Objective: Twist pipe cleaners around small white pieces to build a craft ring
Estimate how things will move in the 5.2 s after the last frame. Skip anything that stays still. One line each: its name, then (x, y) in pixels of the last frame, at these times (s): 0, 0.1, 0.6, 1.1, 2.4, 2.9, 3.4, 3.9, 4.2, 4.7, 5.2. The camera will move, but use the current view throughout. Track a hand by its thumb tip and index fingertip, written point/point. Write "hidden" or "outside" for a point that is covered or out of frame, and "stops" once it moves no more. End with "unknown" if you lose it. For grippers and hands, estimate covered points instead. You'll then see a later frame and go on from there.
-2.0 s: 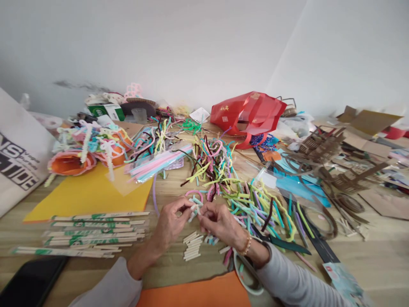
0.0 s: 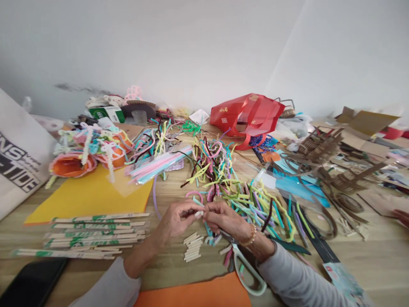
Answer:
left hand: (202, 216)/(206, 214) (203, 215)/(205, 215) (198, 212)/(199, 215) (197, 210)/(199, 212) (201, 213)/(203, 214) (199, 214)/(202, 217) (201, 214)/(202, 217) (201, 213)/(201, 218) (200, 209)/(200, 215) (199, 209)/(199, 220) (198, 207)/(197, 220)
right hand: (201, 216)/(205, 223) (201, 214)/(206, 223) (201, 214)/(206, 223) (203, 205)/(205, 222) (202, 211)/(200, 214) (203, 218)/(199, 211) (202, 218)/(199, 214) (199, 215)/(202, 217) (201, 214)/(203, 216) (200, 210)/(203, 216) (201, 213)/(200, 213)

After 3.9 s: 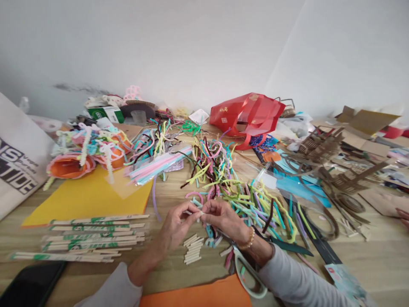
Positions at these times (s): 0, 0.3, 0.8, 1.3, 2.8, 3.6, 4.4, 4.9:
small stick wrapped in white pipe cleaner: (199, 217) (202, 213) (202, 215) (201, 213) (199, 216) (207, 228) (205, 217) (202, 211)
left hand: (201, 214)/(201, 219) (200, 211)/(200, 217) (199, 211)/(200, 222) (198, 209)/(198, 222) (199, 211)/(197, 226) (208, 225)/(201, 241) (204, 216)/(206, 225) (199, 215)/(203, 214)
right hand: (199, 217)/(203, 218) (202, 215)/(203, 217) (201, 212)/(203, 217) (201, 215)/(201, 215) (203, 218)/(200, 223) (207, 223)/(208, 226) (207, 210)/(209, 216) (205, 214)/(205, 216)

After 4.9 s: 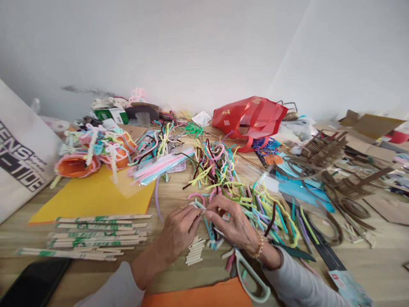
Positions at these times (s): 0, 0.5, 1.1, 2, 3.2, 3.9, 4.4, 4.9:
small stick wrapped in white pipe cleaner: (204, 211) (202, 211) (203, 215) (202, 221) (207, 216) (205, 216) (203, 217) (201, 215)
left hand: (201, 216)/(205, 215) (199, 216)/(202, 213) (202, 215)/(202, 223) (204, 216)/(199, 231) (205, 219)/(206, 221) (204, 219)/(204, 224) (205, 221)/(206, 224) (203, 218)/(199, 224)

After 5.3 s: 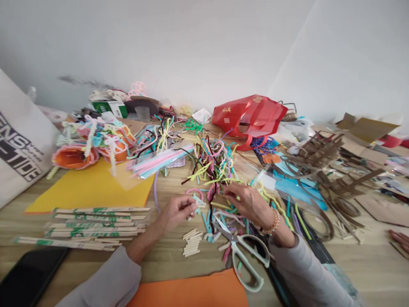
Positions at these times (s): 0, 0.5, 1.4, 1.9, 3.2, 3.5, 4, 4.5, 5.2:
short white pipe cleaner: hidden hidden hidden hidden (221, 216) (230, 214) (219, 207) (202, 211) (198, 213)
right hand: (227, 196)/(225, 199) (223, 206)/(224, 209) (228, 202)/(223, 196) (226, 196)/(219, 186) (225, 216)/(224, 219) (227, 204)/(229, 206) (219, 208)/(219, 210) (202, 210)/(200, 207) (200, 210)/(199, 208)

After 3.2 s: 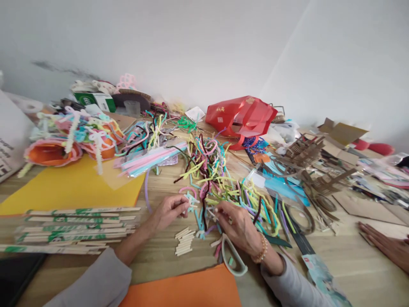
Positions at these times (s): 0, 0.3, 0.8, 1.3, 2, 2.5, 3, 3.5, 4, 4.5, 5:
small stick wrapped in white pipe cleaner: (190, 201) (189, 202) (191, 204) (192, 206) (191, 206) (189, 208) (191, 206) (191, 208) (190, 215) (193, 208) (195, 208)
short white pipe cleaner: (213, 214) (223, 212) (212, 206) (195, 210) (191, 212) (189, 216) (201, 197) (202, 199) (205, 211) (206, 202) (206, 202)
left hand: (191, 205)/(187, 213) (191, 205)/(188, 212) (193, 207)/(191, 215) (195, 209)/(194, 214) (193, 204)/(191, 215) (193, 207)/(188, 217) (191, 206)/(193, 210) (192, 209)/(193, 212) (195, 208)/(191, 219) (192, 208)/(193, 213) (187, 213)/(192, 213)
right hand: (218, 214)/(217, 217) (220, 202)/(221, 205) (212, 207)/(212, 208) (195, 209)/(193, 206) (194, 209)/(192, 207) (198, 211)/(192, 216) (196, 206)/(195, 209) (196, 208)/(196, 208) (200, 212)/(193, 214) (197, 207)/(195, 208) (196, 207)/(195, 210)

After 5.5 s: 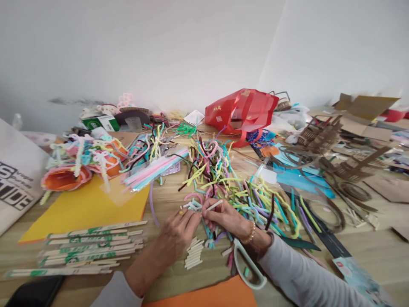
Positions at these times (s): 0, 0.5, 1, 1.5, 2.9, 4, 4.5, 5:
small stick wrapped in white pipe cleaner: (202, 214) (202, 216) (200, 225) (198, 218) (195, 212) (194, 222) (192, 226) (193, 219)
short white pipe cleaner: (213, 206) (215, 208) (216, 225) (214, 217) (198, 209) (198, 216) (197, 220) (199, 216)
left hand: (195, 222)/(201, 219) (195, 223)/(202, 218) (200, 221)/(198, 233) (199, 221)/(201, 230) (196, 213)/(199, 214) (197, 217)/(196, 233) (196, 221)/(193, 237) (194, 211)/(199, 224)
right hand: (200, 213)/(203, 217) (202, 216)/(205, 219) (203, 222)/(205, 230) (204, 217)/(203, 221) (202, 212)/(201, 210) (200, 219)/(198, 219) (198, 225)/(196, 224) (200, 220)/(198, 219)

